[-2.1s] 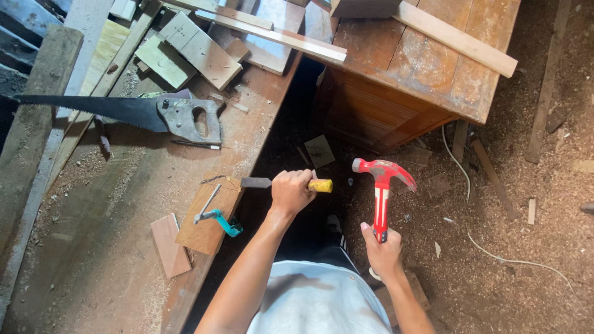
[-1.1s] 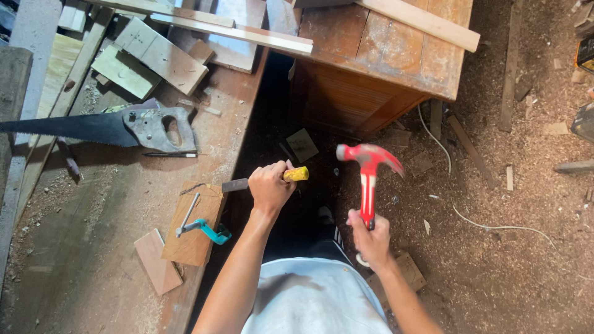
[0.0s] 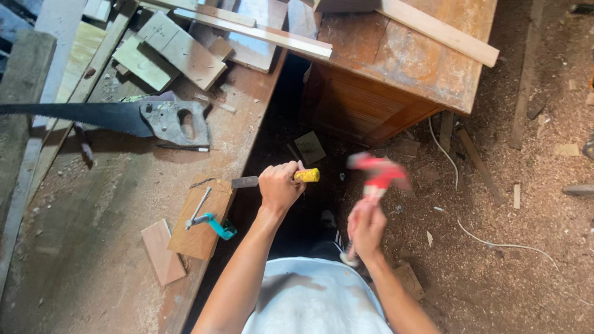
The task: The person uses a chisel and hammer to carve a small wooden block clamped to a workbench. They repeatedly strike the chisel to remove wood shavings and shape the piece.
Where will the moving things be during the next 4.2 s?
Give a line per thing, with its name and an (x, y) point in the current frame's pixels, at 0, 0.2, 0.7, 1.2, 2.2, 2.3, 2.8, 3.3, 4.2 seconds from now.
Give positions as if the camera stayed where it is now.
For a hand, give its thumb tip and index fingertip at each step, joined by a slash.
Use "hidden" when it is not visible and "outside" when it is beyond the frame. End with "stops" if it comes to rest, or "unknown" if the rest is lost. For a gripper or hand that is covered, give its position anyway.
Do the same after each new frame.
red claw hammer: (369, 197) (373, 194) (353, 207) (378, 193) (384, 193) (346, 202) (381, 194) (337, 200) (378, 191)
right hand: (370, 200)/(360, 210) (368, 202)/(359, 207) (351, 209)/(348, 210) (370, 201)/(359, 211) (369, 200)/(358, 212) (355, 201)/(348, 212) (373, 198)/(359, 212) (346, 200)/(340, 216) (365, 198)/(355, 213)

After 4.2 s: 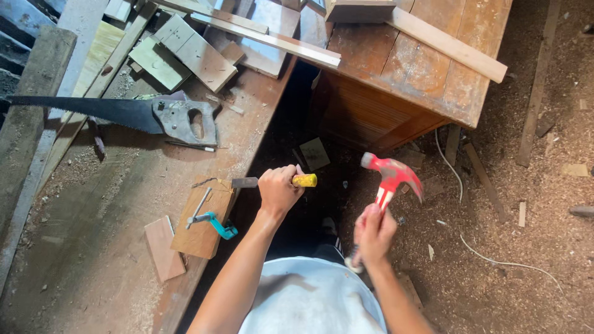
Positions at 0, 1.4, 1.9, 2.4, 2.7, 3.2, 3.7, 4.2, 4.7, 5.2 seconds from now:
red claw hammer: (382, 199) (360, 197) (363, 195) (363, 178) (342, 172) (333, 157) (335, 157) (334, 157) (334, 160) (331, 163)
yellow-handled chisel: (274, 182) (272, 180) (272, 176) (263, 192) (265, 207) (294, 215) (272, 219) (297, 214) (299, 212) (296, 217)
left hand: (300, 169)/(293, 181) (299, 169)/(291, 178) (299, 167)/(291, 171) (289, 173)/(284, 186) (285, 183)/(283, 197) (310, 192)/(310, 205) (291, 194)/(290, 206) (316, 194)/(316, 210) (318, 192)/(316, 208) (316, 198)/(314, 215)
right hand: (369, 206)/(359, 220) (363, 207)/(356, 221) (358, 197)/(357, 214) (360, 181)/(362, 198) (338, 175)/(343, 191) (330, 160)/(340, 172) (334, 161)/(347, 170) (334, 162)/(346, 173) (332, 164)/(345, 174) (329, 166)/(342, 176)

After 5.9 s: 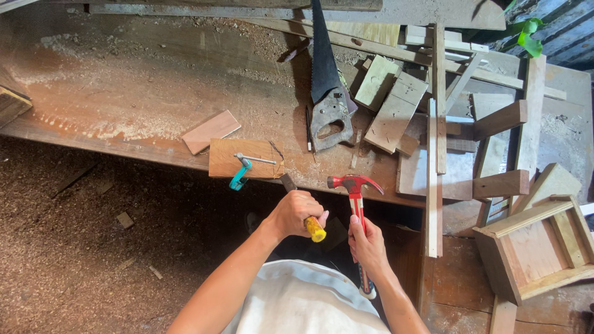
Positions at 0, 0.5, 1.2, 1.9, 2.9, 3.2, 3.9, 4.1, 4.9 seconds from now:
red claw hammer: (357, 218) (358, 217) (357, 216) (332, 204) (203, 117) (205, 81) (223, 70) (226, 70) (218, 88)
yellow-handled chisel: (303, 207) (295, 200) (294, 210) (270, 212) (140, 119) (166, 102) (178, 78) (181, 77) (160, 107)
small maroon sanding block: (351, 106) (351, 106) (351, 106) (351, 106) hidden hidden (329, 83) (329, 73) (272, 135)
left hand: (326, 214)/(308, 220) (317, 218)/(306, 218) (316, 224)/(301, 226) (289, 217)/(275, 224) (167, 108)/(178, 102) (188, 79)/(193, 84) (202, 61)/(204, 68) (205, 59)/(205, 67) (197, 91)/(176, 83)
right hand: (354, 217)/(351, 234) (354, 217)/(351, 234) (352, 216)/(350, 233) (325, 208)/(326, 218) (210, 132)/(216, 116) (223, 90)/(225, 80) (325, 76)/(332, 77) (333, 64)/(338, 67) (269, 139)/(274, 132)

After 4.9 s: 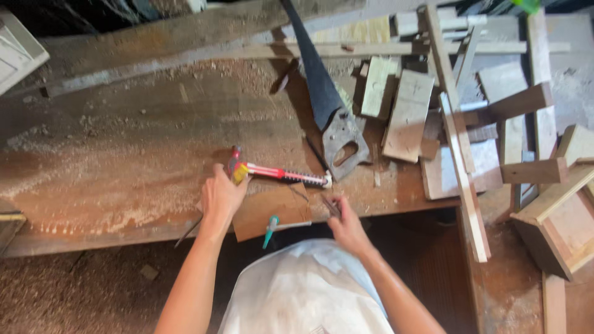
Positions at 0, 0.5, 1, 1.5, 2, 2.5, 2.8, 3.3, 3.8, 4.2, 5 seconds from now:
yellow-handled chisel: (213, 204) (234, 206) stops
small maroon sanding block: (331, 207) (305, 237) (308, 232) (307, 232) (316, 227) (304, 232) (309, 226) (309, 228) (305, 229) (317, 228) (311, 231)
left hand: (247, 177)/(222, 173) (278, 201)/(263, 192) (276, 202)/(267, 190) (279, 208)/(268, 195) stops
right hand: (330, 214)/(332, 202) (295, 235)/(306, 233) (298, 223)/(309, 227) (299, 225)/(301, 231) (312, 221)/(313, 225) (304, 221)/(305, 222) (302, 222)/(304, 227) (304, 218)/(305, 223) (303, 220)/(303, 224) (315, 219)/(315, 224) (305, 226)/(310, 228)

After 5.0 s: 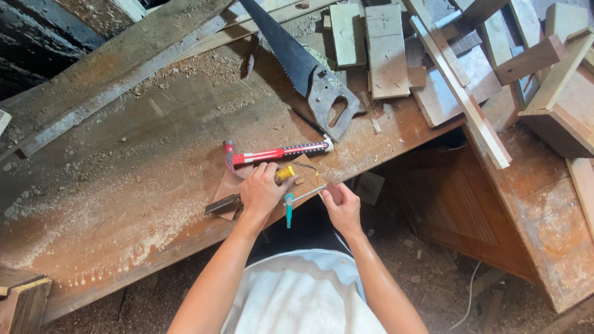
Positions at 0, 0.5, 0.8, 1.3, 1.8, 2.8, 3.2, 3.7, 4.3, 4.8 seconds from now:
small maroon sanding block: (332, 193) (329, 191) (323, 192) (322, 193) (320, 192) (320, 190) (333, 185) (326, 188) (327, 191) (322, 189)
right hand: (325, 191)/(330, 193) (322, 190)/(325, 189) (319, 192)/(321, 193) (318, 194)/(317, 192) (321, 190)/(319, 192) (322, 187)/(319, 187) (329, 182)/(324, 186) (328, 185)/(326, 184) (326, 187)/(321, 187) (329, 183)/(325, 183)

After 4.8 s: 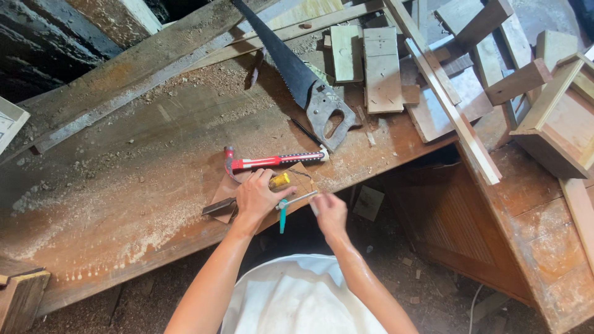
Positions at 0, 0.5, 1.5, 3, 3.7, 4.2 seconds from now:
red claw hammer: (265, 161) (265, 161) (265, 161) (366, 218) (428, 257) (435, 266)
yellow-handled chisel: (246, 195) (243, 197) (246, 192) (336, 269) (375, 259) (383, 260)
small maroon sanding block: (319, 203) (321, 204) (348, 169) (339, 158) stops
left hand: (297, 192)/(274, 179) (272, 186)/(269, 173) (281, 179)/(269, 183) (363, 310)/(340, 295) (405, 280)/(385, 279) (415, 276)/(397, 276)
right hand: (324, 195)/(321, 195) (321, 197)/(321, 196) (345, 176)/(366, 157) (354, 221)/(358, 226) (399, 257)/(401, 263) (407, 265)/(405, 267)

